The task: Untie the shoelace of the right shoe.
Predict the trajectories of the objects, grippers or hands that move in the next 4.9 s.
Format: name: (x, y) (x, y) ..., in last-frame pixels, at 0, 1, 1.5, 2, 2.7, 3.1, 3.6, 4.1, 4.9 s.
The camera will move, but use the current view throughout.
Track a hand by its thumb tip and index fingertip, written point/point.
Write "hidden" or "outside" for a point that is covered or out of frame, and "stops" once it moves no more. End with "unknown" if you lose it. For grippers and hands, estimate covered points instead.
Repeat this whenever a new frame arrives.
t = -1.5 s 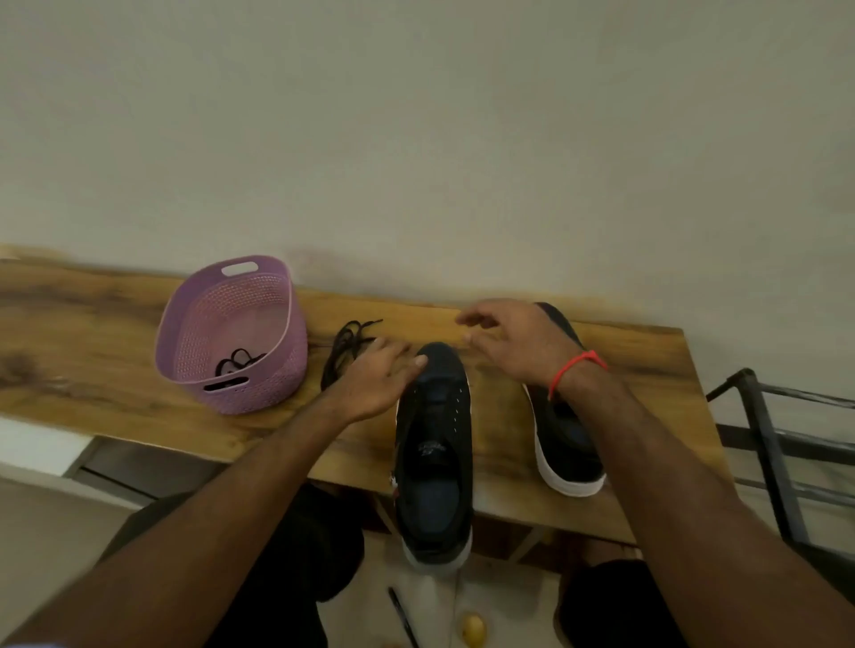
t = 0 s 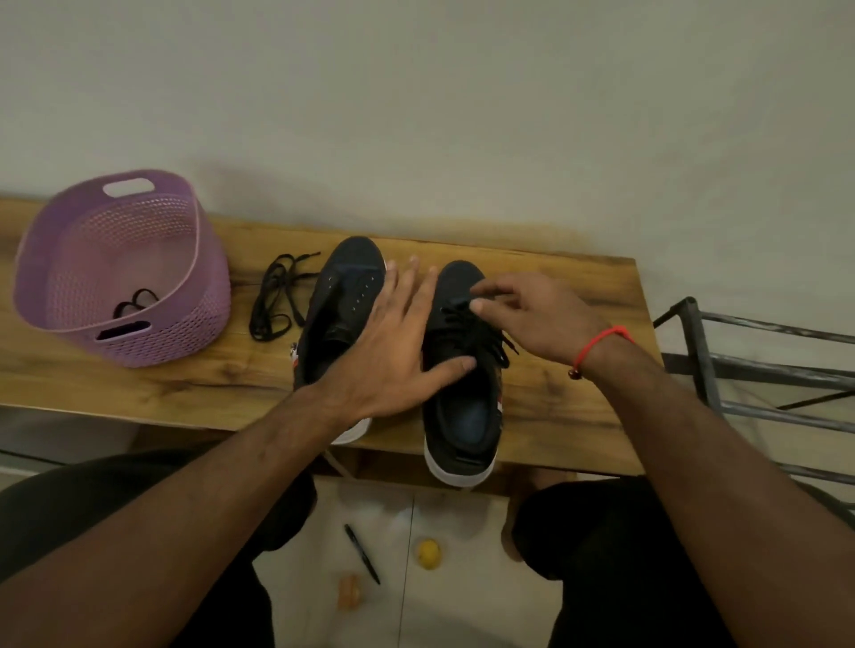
black shoelace: (470, 331) (466, 330) (481, 309) (462, 336) (491, 309) (453, 335) (451, 333) (450, 329) (436, 311)
left hand: (472, 356)/(432, 262) (445, 364)/(416, 283) (448, 371)/(416, 286) (451, 372)/(421, 277) (445, 368)/(421, 288) (435, 336)/(448, 317) (444, 331)/(447, 327) (440, 317)/(443, 317) (369, 262)/(387, 232)
right hand: (472, 304)/(470, 290) (493, 284)/(494, 296) (577, 234)/(571, 249) (469, 338)/(466, 337) (560, 231)/(564, 226) (460, 352)/(469, 345) (453, 341)/(458, 338) (459, 342)/(459, 340) (463, 340)/(472, 340)

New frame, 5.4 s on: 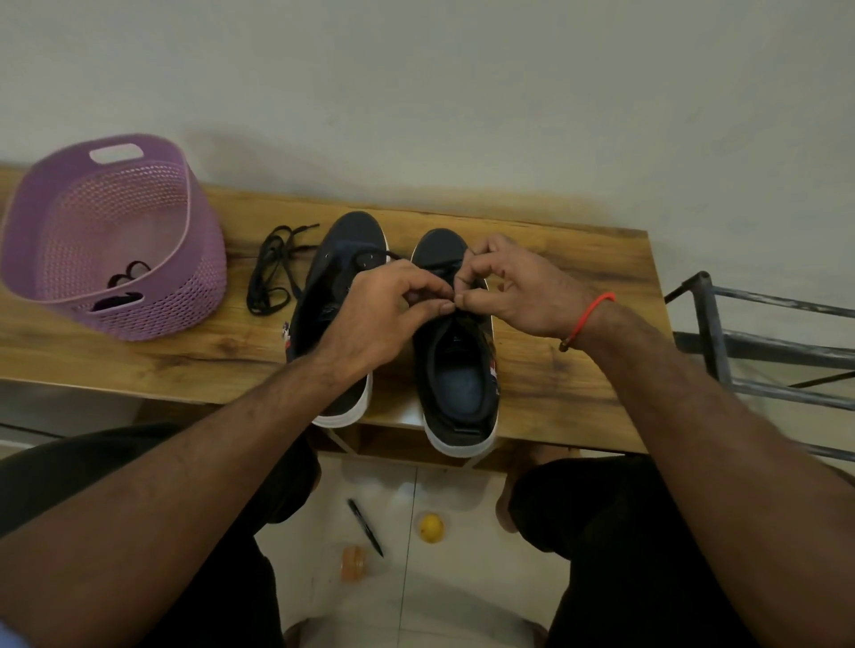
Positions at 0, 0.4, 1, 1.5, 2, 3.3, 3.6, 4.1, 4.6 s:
left hand: (448, 305)/(452, 290) (448, 315)/(446, 310) (443, 313)/(440, 310) (441, 306)/(434, 308) (444, 302)/(446, 312) (446, 322)/(448, 309) (441, 323)/(440, 313) (435, 304)/(435, 301) (430, 303)/(417, 296)
right hand: (456, 300)/(458, 302) (461, 315)/(462, 311) (469, 322)/(474, 312) (468, 311)/(472, 307) (470, 300)/(471, 302) (449, 318)/(455, 312) (453, 320)/(455, 315) (442, 313)/(444, 309) (452, 324)/(465, 318)

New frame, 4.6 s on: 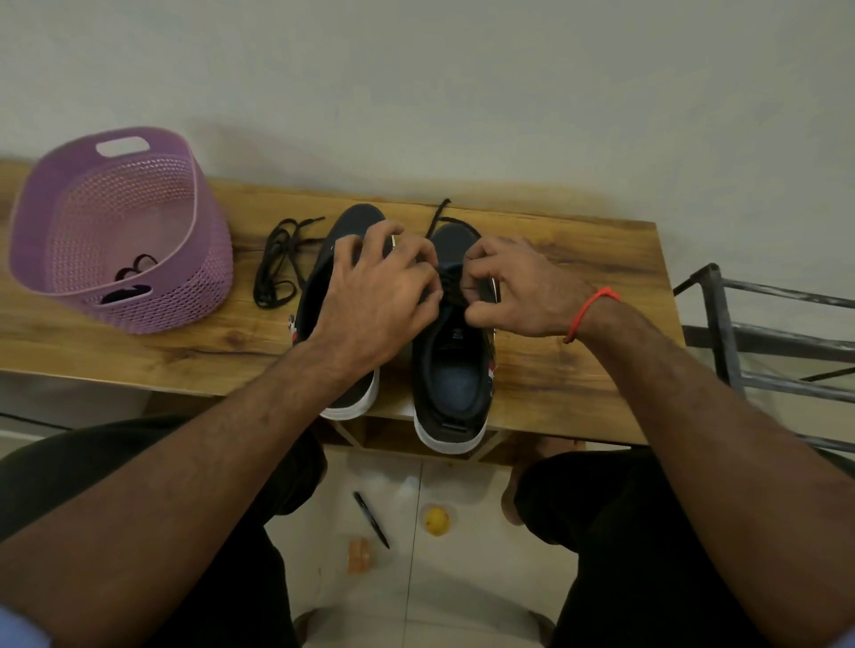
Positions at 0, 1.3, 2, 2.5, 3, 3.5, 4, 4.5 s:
black shoelace: (452, 287) (456, 286) (453, 268) (446, 290) (446, 290) (446, 290) (448, 294) (439, 284)
left hand: (437, 295)/(424, 288) (450, 291)/(452, 285) (351, 151)/(424, 229) (432, 259)/(355, 162) (448, 327)/(426, 221) (404, 335)/(402, 214) (448, 311)/(452, 282) (404, 265)/(405, 261)
right hand: (459, 316)/(473, 310) (459, 293)/(472, 311) (580, 128)/(561, 179) (489, 234)/(547, 169) (437, 341)/(446, 237) (473, 330)/(476, 243) (454, 320)/(454, 273) (466, 319)/(458, 266)

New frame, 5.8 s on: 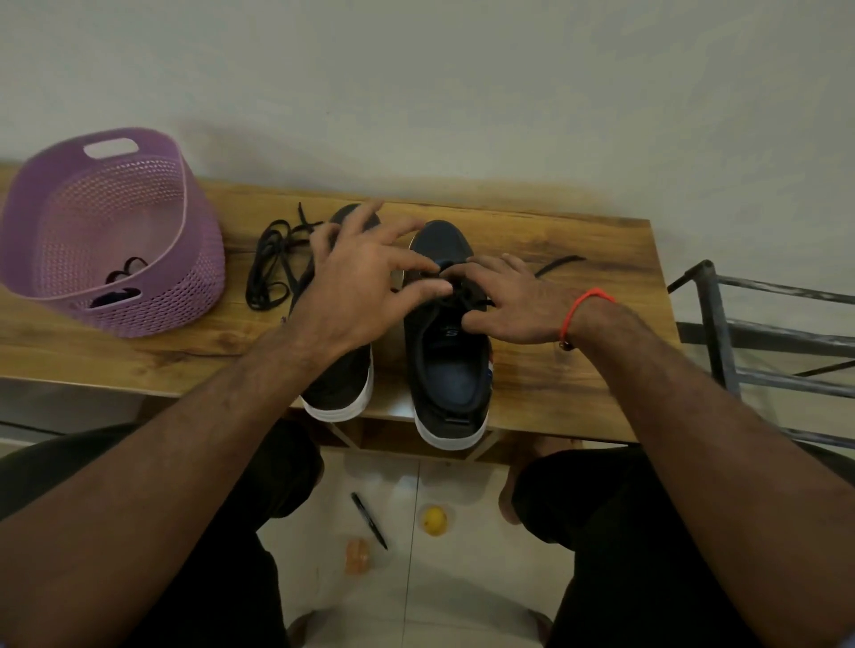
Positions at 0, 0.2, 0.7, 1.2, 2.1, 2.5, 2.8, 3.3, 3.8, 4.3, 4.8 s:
left hand: (443, 287)/(437, 277) (437, 295)/(428, 289) (427, 291)/(412, 284) (422, 299)/(430, 253) (445, 301)/(411, 213) (444, 306)/(417, 218) (460, 322)/(417, 217) (429, 317)/(414, 219) stops
right hand: (455, 319)/(441, 267) (460, 317)/(443, 267) (459, 317)/(442, 267) (453, 320)/(446, 267) (436, 313)/(435, 275) (446, 303)/(443, 283) (448, 305)/(447, 284) (443, 312)/(443, 288) (451, 294)/(454, 272) (456, 289)/(468, 259) (442, 309)/(449, 291)

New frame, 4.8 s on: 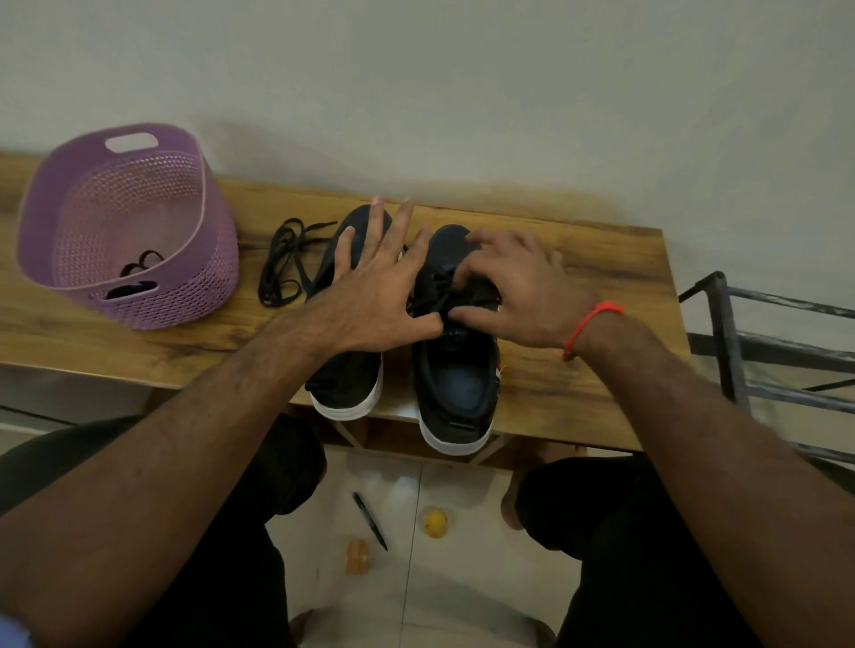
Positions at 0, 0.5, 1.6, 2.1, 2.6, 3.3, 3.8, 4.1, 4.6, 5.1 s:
black shoelace: (449, 293) (447, 293) (454, 282) (454, 286) (467, 288) (470, 295) (428, 286) (463, 291) (439, 291) (429, 293)
left hand: (441, 323)/(426, 224) (441, 321)/(426, 223) (445, 320)/(429, 224) (419, 325)/(431, 230) (460, 308)/(467, 288) (468, 317)/(468, 302) (397, 249)/(391, 247) (464, 314)/(459, 302) (427, 268)/(425, 247) (416, 245)/(407, 242)
right hand: (455, 312)/(461, 295) (453, 315)/(463, 296) (454, 296)/(483, 231) (487, 310)/(489, 253) (472, 308)/(473, 267) (480, 317)/(498, 321) (473, 310)/(487, 305) stops

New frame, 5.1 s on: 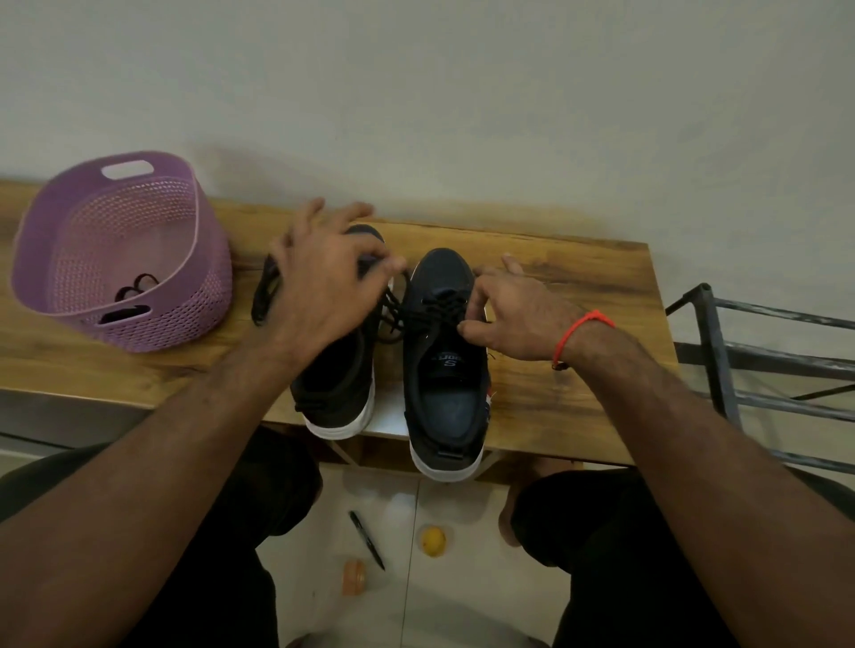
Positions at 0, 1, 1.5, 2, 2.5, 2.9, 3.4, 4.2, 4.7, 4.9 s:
black shoelace: (418, 311) (447, 313) (439, 311) (430, 312) (429, 311) (437, 311) (433, 311) (480, 321) (450, 313) (455, 314)
left hand: (404, 266)/(396, 262) (429, 324)/(448, 305) (451, 334)/(417, 236) (423, 334)/(408, 252) (424, 334)/(398, 247) (425, 333)/(399, 250) (427, 335)/(399, 250) (421, 331)/(400, 250) (410, 338)/(420, 260) (442, 319)/(459, 292)
right hand: (463, 330)/(473, 326) (460, 331)/(473, 325) (451, 327)/(454, 300) (429, 333)/(438, 332) (432, 319)/(446, 319) (439, 325)/(443, 302) (437, 329)/(443, 311) (509, 265)/(530, 246) (466, 317)/(482, 324) (464, 321)/(473, 332)

